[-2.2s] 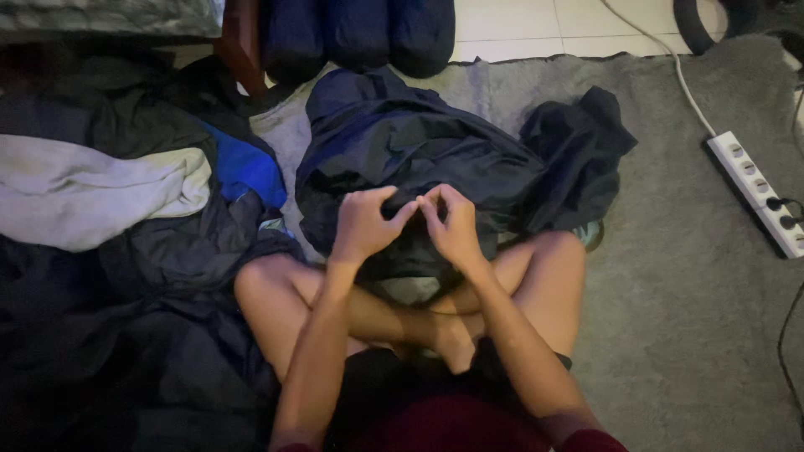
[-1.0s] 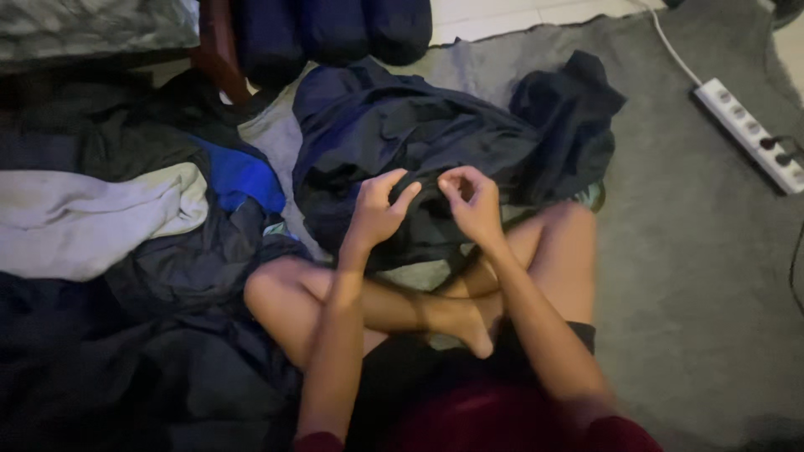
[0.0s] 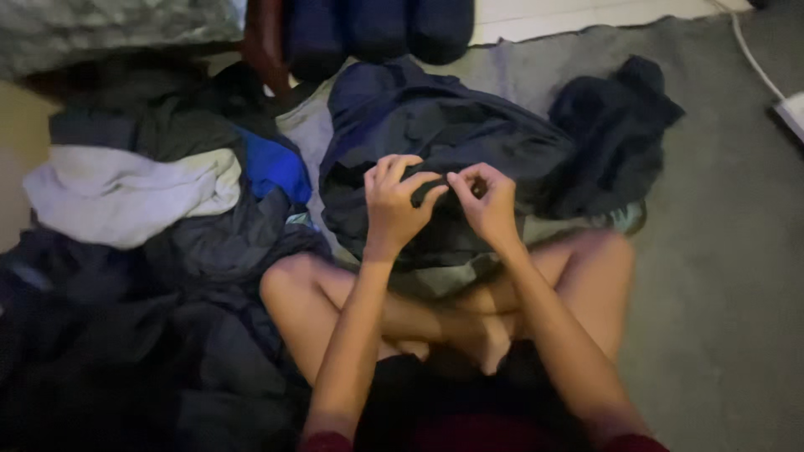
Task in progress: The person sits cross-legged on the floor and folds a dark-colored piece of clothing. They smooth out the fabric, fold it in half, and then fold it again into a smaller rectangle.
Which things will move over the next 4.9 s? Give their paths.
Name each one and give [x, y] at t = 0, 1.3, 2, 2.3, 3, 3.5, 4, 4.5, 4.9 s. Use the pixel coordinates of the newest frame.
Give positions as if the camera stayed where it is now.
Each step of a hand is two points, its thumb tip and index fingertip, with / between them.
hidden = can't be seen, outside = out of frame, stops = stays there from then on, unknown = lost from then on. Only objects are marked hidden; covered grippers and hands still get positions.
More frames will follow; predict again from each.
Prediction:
dark navy jacket: [430, 153] [429, 159] [425, 159] [429, 154] [424, 160] [428, 162] [426, 162] [424, 168] [420, 169]
left hand: [446, 195]/[435, 188] [445, 197]/[443, 198] [441, 193]/[439, 191] [444, 193]/[443, 190] [443, 205]/[440, 203] [443, 204]/[437, 205] [456, 210]/[454, 211] [460, 214]/[455, 213] [453, 202]/[449, 201]
right hand: [452, 181]/[459, 191] [450, 190]/[453, 186] [450, 185]/[458, 174] [447, 190]/[452, 176] [462, 192]/[466, 191] [475, 194]/[482, 189] [470, 202]/[481, 196] [464, 203]/[473, 198] [460, 194]/[471, 194]

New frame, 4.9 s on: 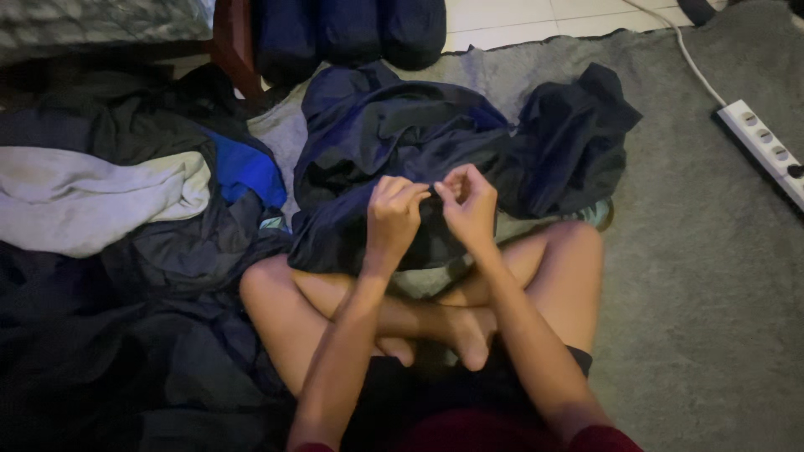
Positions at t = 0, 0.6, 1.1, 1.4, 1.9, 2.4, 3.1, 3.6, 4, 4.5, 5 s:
left hand: [432, 199]/[428, 198] [424, 224]/[426, 214] [435, 238]/[433, 229] [412, 206]/[409, 204] [444, 194]/[437, 201] [432, 171]/[424, 177] [429, 173]/[416, 182] [450, 245]/[436, 223] [436, 234]/[438, 229] [428, 219]/[429, 227] [410, 220]/[409, 232]
right hand: [438, 192]/[449, 192] [445, 220]/[449, 213] [449, 210]/[455, 201] [428, 170]/[440, 167] [440, 186]/[479, 164] [439, 201]/[489, 166] [440, 193]/[442, 198] [449, 234]/[439, 215] [442, 231]/[444, 226] [448, 208]/[452, 209] [472, 191]/[478, 194]

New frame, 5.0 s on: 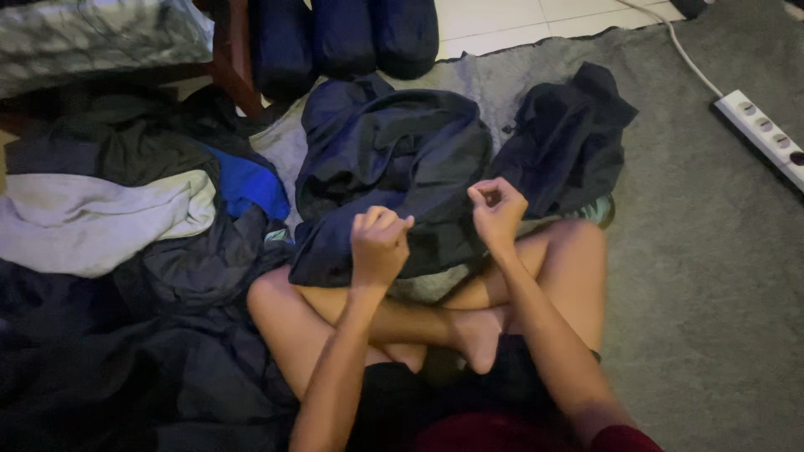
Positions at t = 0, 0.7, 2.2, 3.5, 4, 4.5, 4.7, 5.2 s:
dark navy jacket: [389, 180] [387, 181] [384, 186] [368, 187] [391, 177] stops
left hand: [408, 225]/[409, 237] [420, 235]/[423, 227] [444, 262]/[419, 203] [410, 268]/[412, 265] [383, 245]/[377, 245] [419, 243]/[415, 224] [409, 224]/[408, 221] [410, 221]/[408, 219]
right hand: [470, 194]/[475, 196] [455, 196]/[462, 200] [439, 179]/[447, 182] [436, 150]/[438, 168] [488, 122]/[505, 110] [424, 208]/[433, 218] [410, 227]/[413, 214] [414, 217]/[419, 216]

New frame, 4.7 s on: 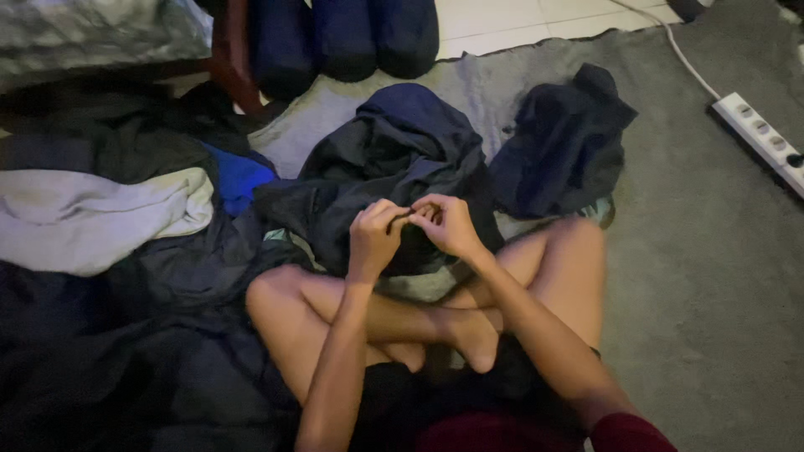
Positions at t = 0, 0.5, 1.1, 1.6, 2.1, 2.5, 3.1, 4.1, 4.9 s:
left hand: [411, 224]/[410, 220] [411, 220]/[410, 218] [417, 208]/[416, 207] [422, 207]/[420, 204] [427, 194]/[426, 201] [437, 187]/[438, 183] [425, 196]/[429, 194] [432, 200]/[420, 180] [409, 194]/[416, 177]
right hand: [412, 226]/[414, 214] [415, 217]/[420, 216] [424, 205]/[426, 204] [428, 200]/[432, 202] [438, 184]/[443, 186] [432, 186]/[435, 189] [433, 187]/[437, 190] [435, 188]/[433, 174] [422, 186]/[421, 181]

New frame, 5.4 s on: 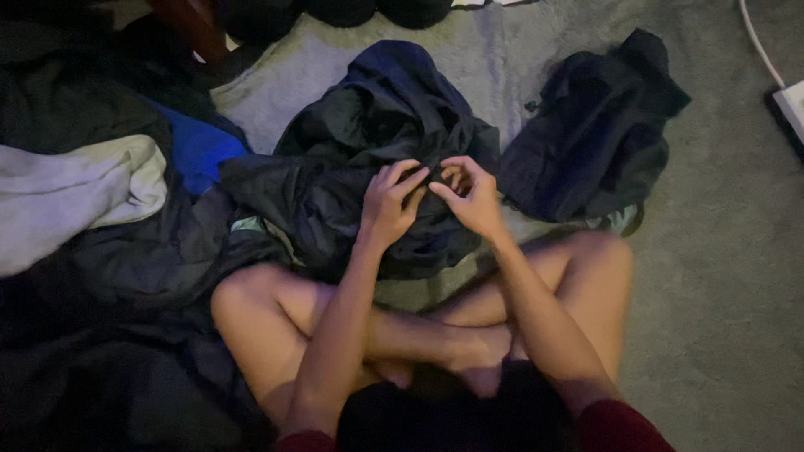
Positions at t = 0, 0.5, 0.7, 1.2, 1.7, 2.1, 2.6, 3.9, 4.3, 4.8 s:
left hand: [424, 193]/[431, 179] [427, 183]/[435, 180] [435, 190]/[429, 166] [430, 187]/[424, 161] [426, 183]/[420, 158] [428, 176]/[419, 164] [429, 180]/[435, 161] [429, 183]/[435, 176] [440, 190]/[429, 174] [421, 170]/[415, 183]
right hand: [430, 192]/[442, 171] [451, 156]/[450, 155] [444, 169]/[444, 167] [440, 168]/[440, 167] [430, 164]/[433, 166] [432, 169]/[436, 164] [431, 176]/[431, 168] [453, 161]/[462, 135] [477, 144]/[456, 158] [450, 172]/[453, 173]

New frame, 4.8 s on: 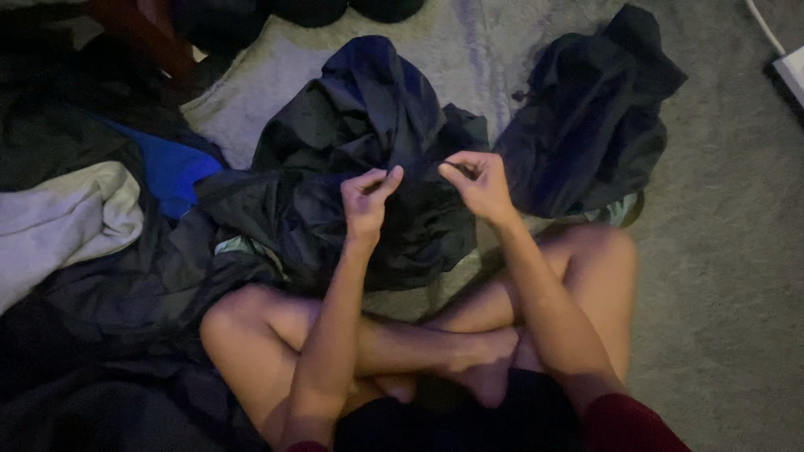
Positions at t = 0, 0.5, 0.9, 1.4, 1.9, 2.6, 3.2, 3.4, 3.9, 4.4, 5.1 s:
left hand: [405, 175]/[400, 189] [415, 170]/[411, 174] [395, 156]/[408, 158] [399, 161]/[407, 165] [435, 192]/[410, 162] [430, 181]/[392, 141] [377, 194]/[370, 203] [376, 177]/[379, 183] [397, 174]/[392, 181] [383, 164]/[384, 176] [424, 199]/[403, 192]
right hand: [436, 175]/[439, 176] [429, 199]/[444, 200] [433, 184]/[437, 191] [427, 191]/[428, 182] [435, 166]/[443, 169] [432, 202]/[435, 144] [481, 132]/[521, 91] [478, 152]/[477, 164] [439, 175]/[443, 176] [422, 181]/[424, 175] [447, 164]/[448, 172]

